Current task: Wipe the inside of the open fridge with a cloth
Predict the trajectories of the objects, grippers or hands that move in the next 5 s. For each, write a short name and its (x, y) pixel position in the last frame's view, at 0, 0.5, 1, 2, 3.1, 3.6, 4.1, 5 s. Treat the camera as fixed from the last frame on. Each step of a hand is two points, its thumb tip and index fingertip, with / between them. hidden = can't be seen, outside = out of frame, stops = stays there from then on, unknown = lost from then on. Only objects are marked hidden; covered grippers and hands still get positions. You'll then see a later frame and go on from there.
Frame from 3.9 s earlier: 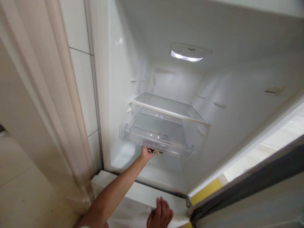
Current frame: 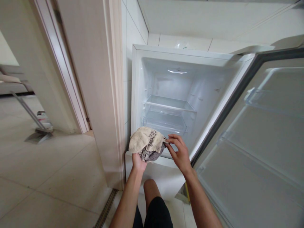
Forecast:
beige and brown patterned cloth: (148, 143) (145, 142) (153, 143) (168, 142) (161, 139) (159, 133) (160, 113) (150, 106)
right hand: (167, 143)/(165, 143) (158, 156)/(160, 157) (176, 147)/(169, 141) (172, 145)/(171, 139) (166, 148)/(161, 130) (161, 137)/(161, 126) (157, 111)/(161, 106) (149, 108)/(149, 102)

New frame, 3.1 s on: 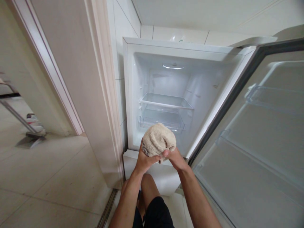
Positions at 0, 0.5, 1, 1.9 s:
beige and brown patterned cloth: (159, 141) (157, 135) (157, 112) (147, 104)
left hand: (161, 155)/(151, 138) (159, 150)/(147, 131) (131, 117)/(123, 112) (132, 114)/(128, 116)
right hand: (164, 153)/(159, 132) (158, 141)/(158, 127) (154, 110)/(157, 105) (146, 107)/(146, 101)

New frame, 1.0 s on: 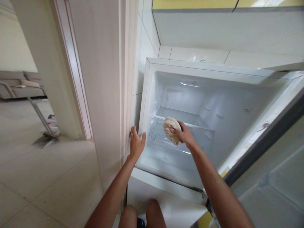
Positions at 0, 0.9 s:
beige and brown patterned cloth: (172, 130) (159, 118)
right hand: (170, 129)/(173, 122) (158, 120)/(158, 114)

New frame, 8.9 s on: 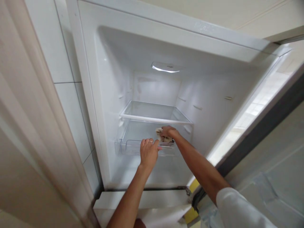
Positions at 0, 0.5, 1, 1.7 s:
beige and brown patterned cloth: (163, 135) (171, 134) (189, 141) (173, 127)
right hand: (161, 137)/(162, 134) (174, 134)/(176, 126) (196, 142)/(193, 139) (177, 122)/(174, 120)

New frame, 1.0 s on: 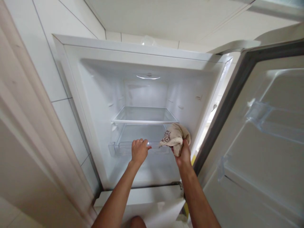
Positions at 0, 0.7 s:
beige and brown patterned cloth: (175, 138) (163, 127)
right hand: (181, 139)/(179, 136) (165, 122)/(163, 121)

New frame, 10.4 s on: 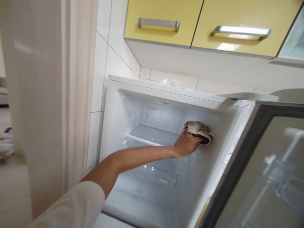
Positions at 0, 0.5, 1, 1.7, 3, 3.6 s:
beige and brown patterned cloth: (199, 132) (169, 145) (120, 144) (134, 150) (178, 128) (168, 124)
left hand: (198, 141)/(206, 140) (164, 142)/(169, 138) (117, 148)/(123, 143) (135, 178)/(144, 171) (115, 140)/(103, 130) (115, 140)/(104, 131)

